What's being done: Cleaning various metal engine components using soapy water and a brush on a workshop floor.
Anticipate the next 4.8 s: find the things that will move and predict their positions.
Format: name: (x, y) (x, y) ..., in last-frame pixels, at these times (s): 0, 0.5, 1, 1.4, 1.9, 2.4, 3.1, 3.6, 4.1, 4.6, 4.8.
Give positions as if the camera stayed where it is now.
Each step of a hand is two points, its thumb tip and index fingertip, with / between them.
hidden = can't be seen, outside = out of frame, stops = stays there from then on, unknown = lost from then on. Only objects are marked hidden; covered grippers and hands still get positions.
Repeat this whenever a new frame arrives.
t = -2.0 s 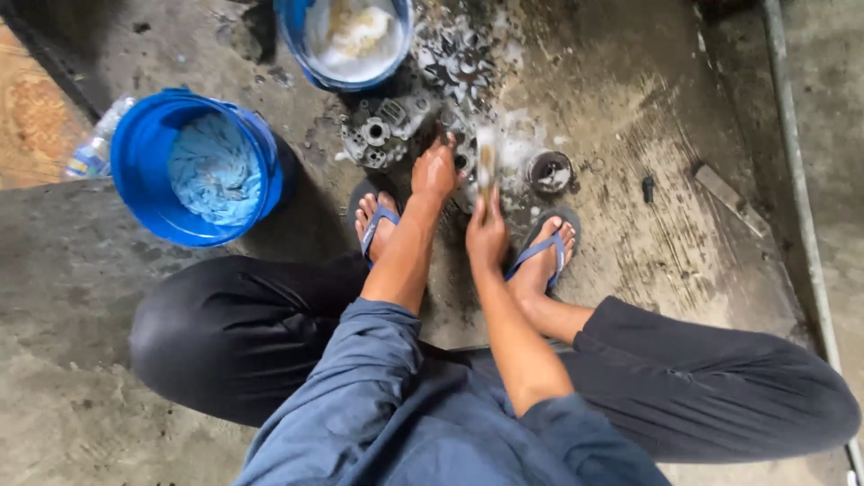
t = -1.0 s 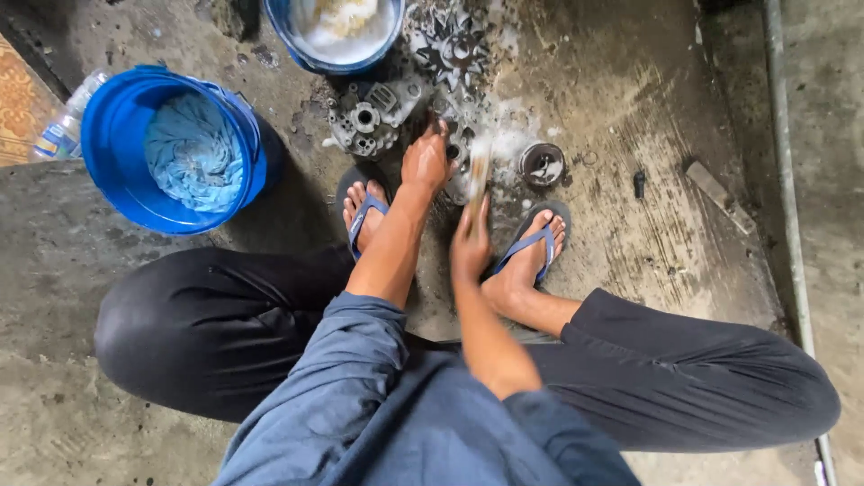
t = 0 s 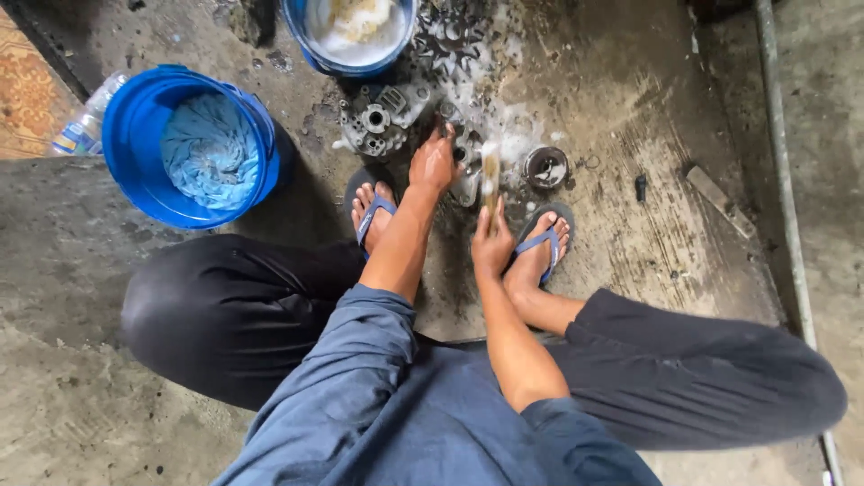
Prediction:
wooden-handled scrub brush: (491, 175) (353, 28) (373, 26) (516, 110) (496, 152) (495, 101) (494, 133) (492, 109) (488, 166) (486, 163) (495, 118)
round slotted metal alternator cover: (464, 159) (470, 158) (476, 157) (481, 157) (472, 145) (470, 136) (471, 142) (471, 139) (472, 156) (471, 136) (474, 132)
left hand: (464, 167)/(449, 126) (473, 175)/(457, 151) (475, 171)/(451, 124) (467, 155)/(482, 122) (466, 169)/(461, 119) stops
right hand: (485, 207)/(500, 193) (370, 48)/(389, 43) (381, 33)/(396, 47) (531, 147)/(515, 167) (482, 183)/(500, 168) (483, 144)/(500, 129) (486, 166)/(500, 154) (484, 159)/(497, 146) (478, 189)/(492, 178) (476, 196)/(491, 184) (484, 165)/(498, 153)

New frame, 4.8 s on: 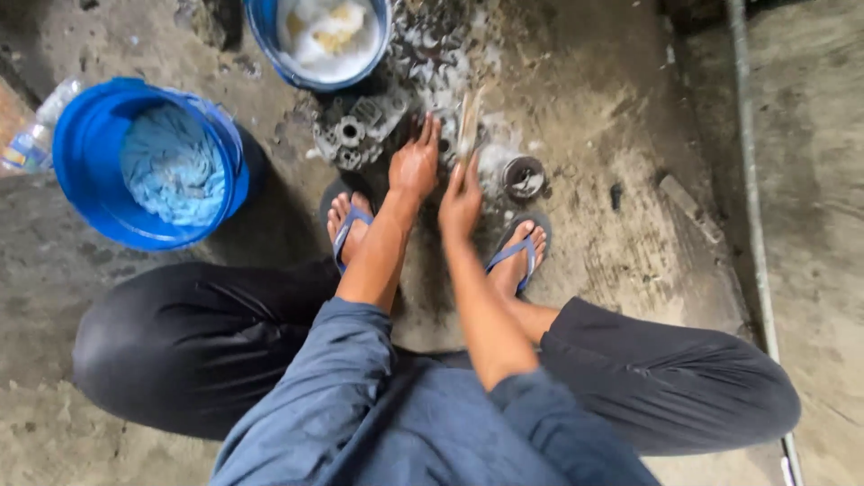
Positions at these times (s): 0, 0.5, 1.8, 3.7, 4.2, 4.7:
wooden-handled scrub brush: (467, 132) (468, 183) (473, 146) hidden hidden hidden
round slotted metal alternator cover: (447, 146) (449, 150) (449, 170) (453, 157) stops
right hand: (457, 180)/(471, 167) (457, 204)/(474, 190) (473, 177)/(483, 162) unknown

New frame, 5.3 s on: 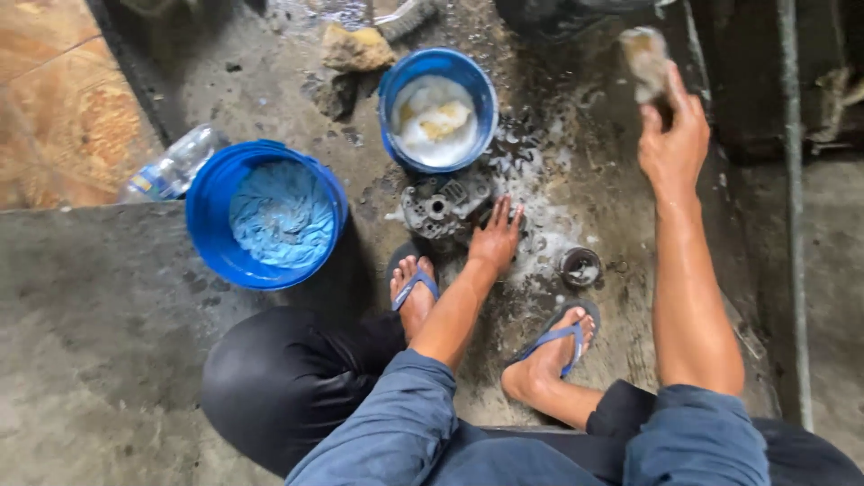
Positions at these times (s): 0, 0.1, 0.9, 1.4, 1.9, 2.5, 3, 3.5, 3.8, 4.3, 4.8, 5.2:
wooden-handled scrub brush: (651, 74) (581, 61) (447, 143) (558, 233) (538, 218) (533, 244) (539, 231) (520, 273) (531, 260) (557, 253) (524, 270) (514, 262)
round slotted metal alternator cover: (524, 239) (525, 240) (522, 234) (513, 233) (508, 240) (511, 234) (511, 234) (507, 237) (509, 237) (515, 238) (509, 239) (501, 235)
left hand: (501, 238)/(521, 206) (500, 237)/(521, 205) (513, 251)/(520, 206) (509, 261)/(508, 203) (505, 267)/(501, 204) (502, 270)/(506, 206) (504, 269)/(507, 206) (498, 268)/(504, 206) (501, 264)/(505, 204) (488, 249)/(506, 205) (495, 264)/(507, 205) (487, 249)/(497, 204)
right hand: (646, 108)/(665, 65) (595, 94)/(600, 49) (457, 139)/(459, 159) (561, 257)/(551, 251) (531, 253)/(541, 240) (535, 272)/(521, 271) (534, 266)/(534, 254) (514, 289)/(525, 280) (526, 282)/(533, 271) (556, 277)/(564, 264) (516, 291)/(529, 278) (503, 285)/(517, 275)

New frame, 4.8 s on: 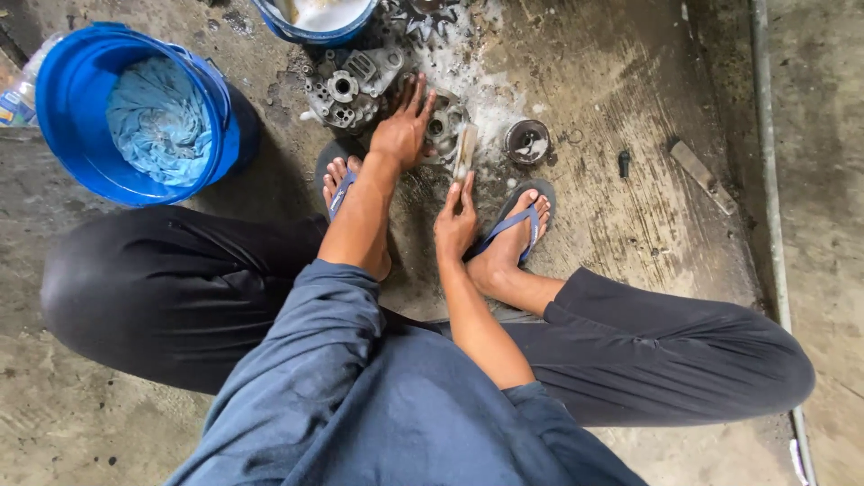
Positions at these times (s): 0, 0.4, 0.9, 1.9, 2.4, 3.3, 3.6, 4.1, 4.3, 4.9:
wooden-handled scrub brush: (463, 158) (454, 153) (458, 103) (463, 123) (469, 93) outside outside outside outside (461, 142)
round slotted metal alternator cover: (444, 127) (439, 126) (437, 120) (441, 121) (447, 119) (444, 131) (443, 120) (441, 99) (451, 110) (437, 119)
left hand: (434, 158)/(435, 87) (427, 145)/(429, 89) (425, 148)/(430, 88) (419, 135)/(431, 87) (422, 131)/(435, 85) (442, 146)/(436, 92) (451, 136)/(437, 117) (448, 127)/(445, 93) (454, 132)/(445, 76) (435, 144)/(414, 94)
right hand: (456, 182)/(472, 168) (445, 181)/(461, 168) (451, 137)/(463, 126) (454, 155)/(473, 143) (458, 136)/(477, 121) (422, 9)/outside outside outside outside/(430, 55) (458, 170)/(469, 157)

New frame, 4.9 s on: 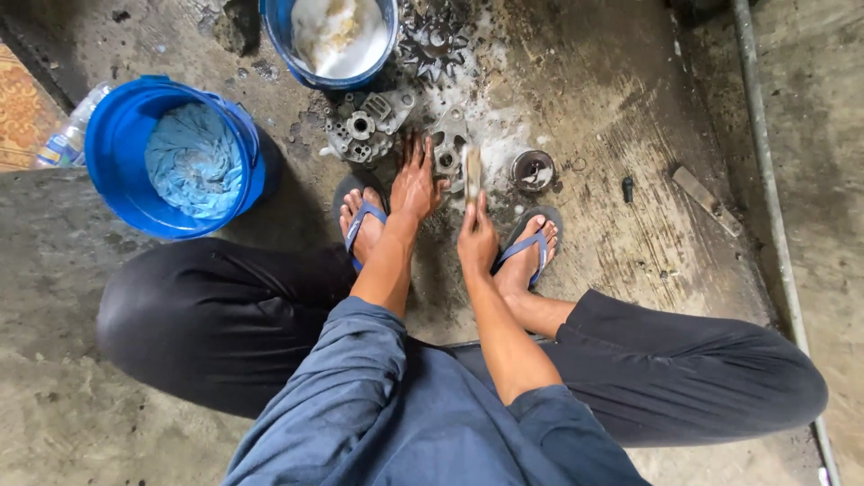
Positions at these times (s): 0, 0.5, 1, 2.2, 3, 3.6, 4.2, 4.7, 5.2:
wooden-handled scrub brush: (473, 178) (461, 131) (470, 163) (451, 172) (430, 181) (437, 141) (449, 183) (452, 158) (445, 139)
left hand: (448, 180)/(428, 134) (447, 189)/(427, 131) (442, 192)/(425, 133) (438, 191)/(422, 145) (423, 189)/(400, 140) (432, 193)/(408, 144) (428, 192)/(423, 145) stops
right hand: (470, 204)/(480, 191) (461, 167)/(470, 155) (469, 198)/(483, 184) (451, 200)/(462, 184) (428, 208)/(441, 189) (430, 172)/(444, 162) (446, 204)/(458, 192) (448, 183)/(462, 174) (440, 181)/(455, 167)

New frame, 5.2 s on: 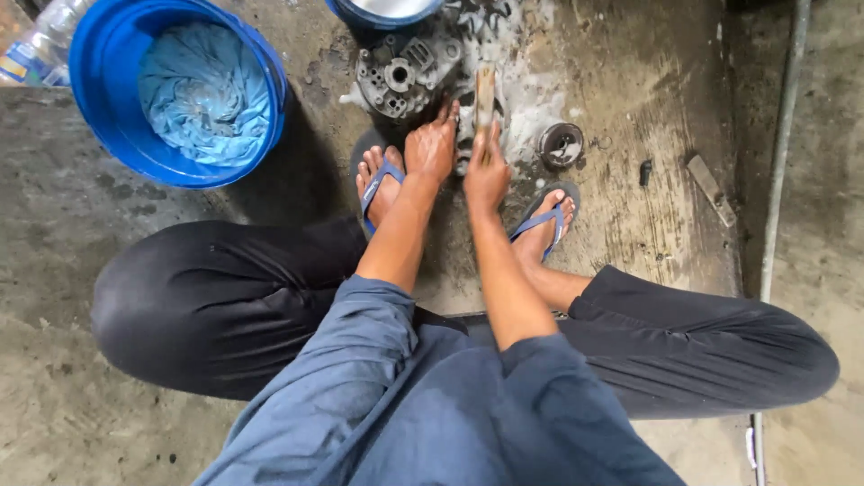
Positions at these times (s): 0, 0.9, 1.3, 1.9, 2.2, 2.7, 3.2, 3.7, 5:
wooden-handled scrub brush: (483, 103) (477, 154) (485, 155) (487, 93) (489, 117) (491, 90) (503, 142) (502, 153) (503, 160)
round slotted metal alternator cover: (473, 127) (477, 125) (477, 128) (474, 121) (472, 125) (472, 125) (475, 124) (474, 125) (492, 125)
left hand: (453, 160)/(454, 107) (452, 158)/(454, 108) (454, 156)/(455, 103) (452, 158)/(453, 103) (451, 159)/(452, 104) (454, 162)/(454, 105) (453, 159)/(452, 102) (452, 157)/(449, 104) (476, 161)/(479, 85)
right hand: (473, 148)/(489, 134) (473, 177)/(489, 163) (482, 169)/(496, 154) (480, 130)/(488, 128) (491, 145)/(497, 143) (494, 124)/(502, 121) (494, 174)/(508, 162) (495, 172)/(510, 162) (495, 183)/(510, 171)

